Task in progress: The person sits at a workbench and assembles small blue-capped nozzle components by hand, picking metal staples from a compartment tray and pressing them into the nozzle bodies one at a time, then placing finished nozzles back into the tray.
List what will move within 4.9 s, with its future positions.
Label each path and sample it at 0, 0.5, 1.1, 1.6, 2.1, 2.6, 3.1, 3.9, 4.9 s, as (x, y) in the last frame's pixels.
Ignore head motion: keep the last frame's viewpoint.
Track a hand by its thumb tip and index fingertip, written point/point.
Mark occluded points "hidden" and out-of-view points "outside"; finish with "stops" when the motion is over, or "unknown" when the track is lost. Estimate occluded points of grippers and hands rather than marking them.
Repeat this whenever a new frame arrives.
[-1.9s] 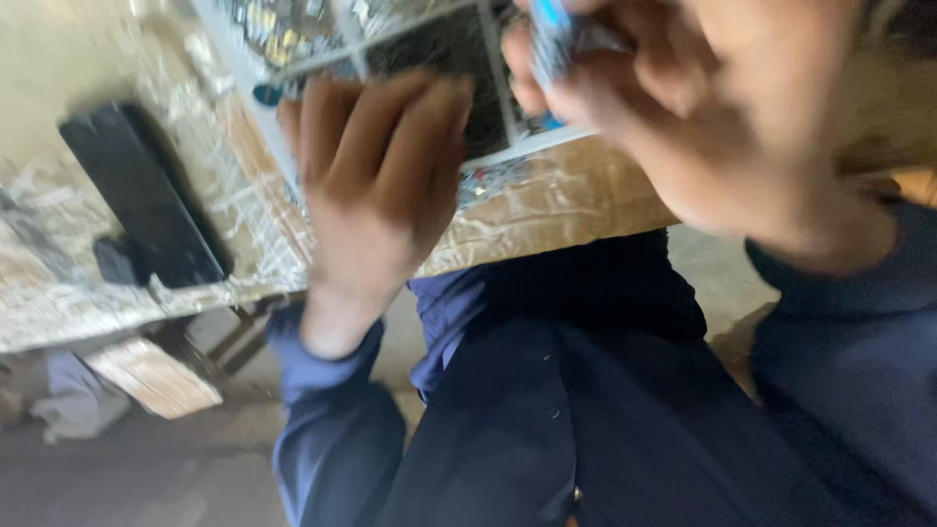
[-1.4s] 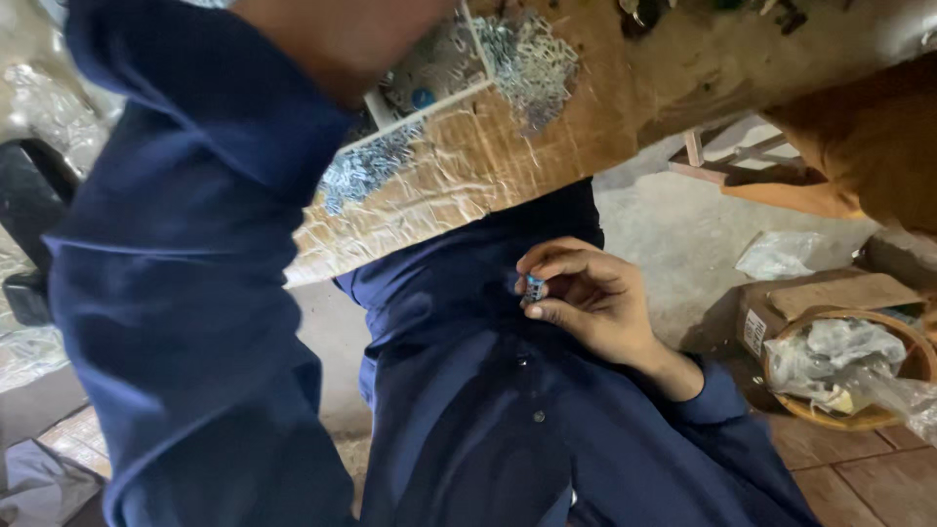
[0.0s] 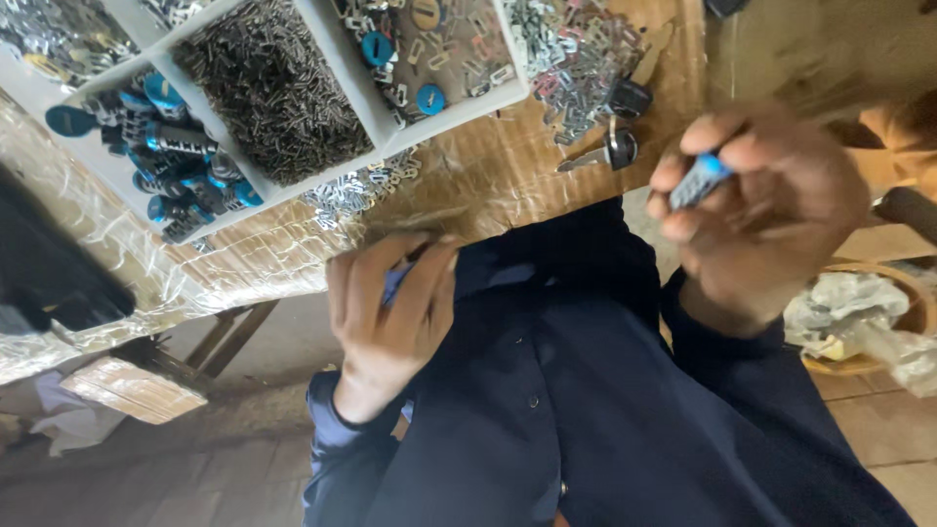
blue-capped slotted metal cylinder: (700, 180) (453, 325) (429, 339) (455, 294) (472, 299) (515, 281) (509, 308) (495, 286) (550, 276)
left hand: (443, 251)/(446, 246) (299, 275)/(264, 263) (340, 279)/(293, 253) (339, 289)/(323, 296) (450, 309)/(445, 299) (449, 237)/(418, 200) (450, 263)/(447, 252) (479, 301)/(465, 301) (458, 268)/(454, 276)
right hand: (662, 213)/(729, 135) (465, 347)/(441, 312) (437, 356)/(416, 322) (459, 324)/(444, 274) (479, 317)/(459, 279) (518, 315)/(512, 265) (516, 330)/(504, 289) (509, 310)/(497, 266) (549, 307)/(555, 254)

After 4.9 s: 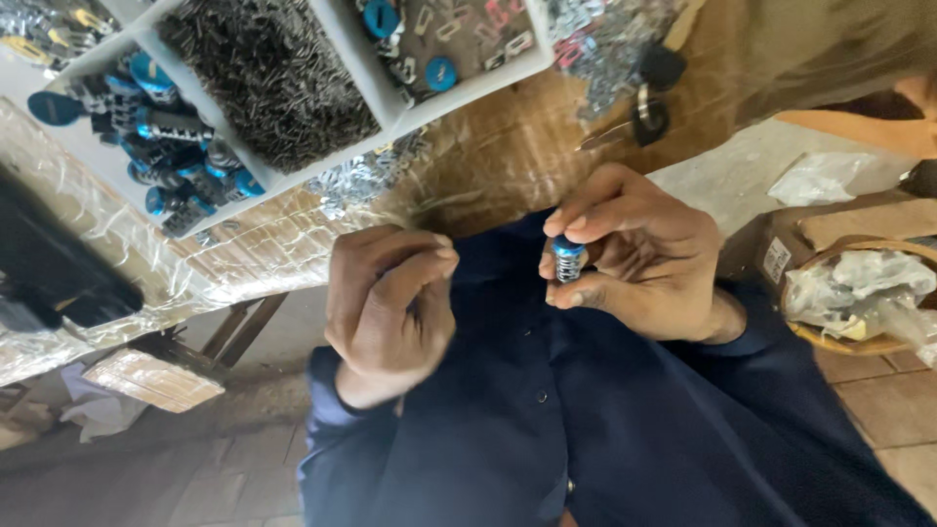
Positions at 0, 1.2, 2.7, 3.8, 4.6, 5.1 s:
blue-capped slotted metal cylinder: (568, 259) (445, 308) (451, 285) (460, 306) (479, 284) (503, 284)
left hand: (470, 253)/(466, 261) (320, 238)/(248, 217) (332, 277)/(307, 283) (354, 272)/(313, 256) (469, 300)/(449, 300) (475, 277)/(447, 248)
right hand: (567, 292)/(573, 236) (459, 335)/(430, 292) (463, 317)/(440, 261) (470, 331)/(447, 287) (488, 313)/(474, 265) (512, 322)/(494, 265)

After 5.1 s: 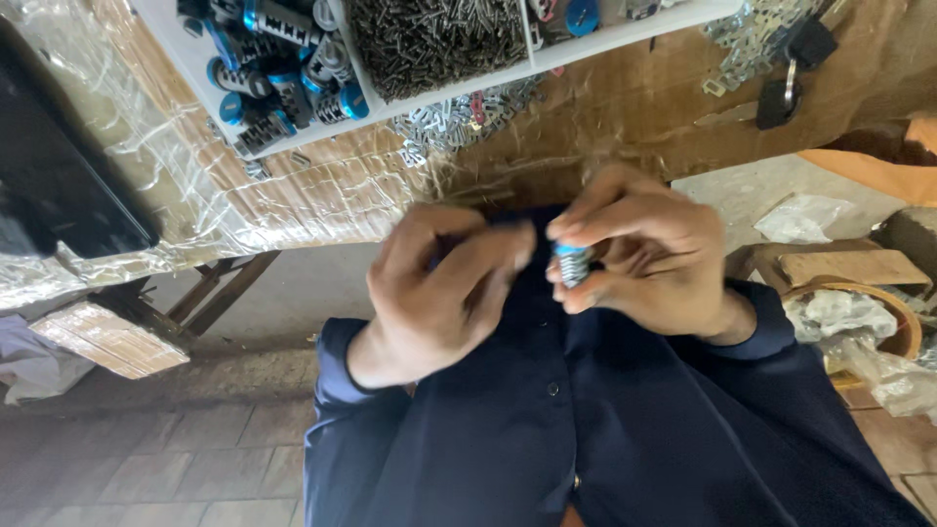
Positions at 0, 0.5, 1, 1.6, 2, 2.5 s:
blue-capped slotted metal cylinder: (572, 262) (599, 263) (544, 261) (830, 205) outside outside
black-headed keys on a ring: (791, 76) (791, 76) (791, 76) (791, 76) (834, 27) (903, 30)
left hand: (539, 252)/(526, 215) (553, 202)/(531, 149) (534, 283)/(529, 281) (691, 190)/(712, 141) (761, 110)/(814, 40) (845, 89)/(839, 54)
right hand: (575, 303)/(568, 240) (599, 300)/(604, 236) (553, 295)/(550, 237) (825, 222)/(834, 186) outside outside

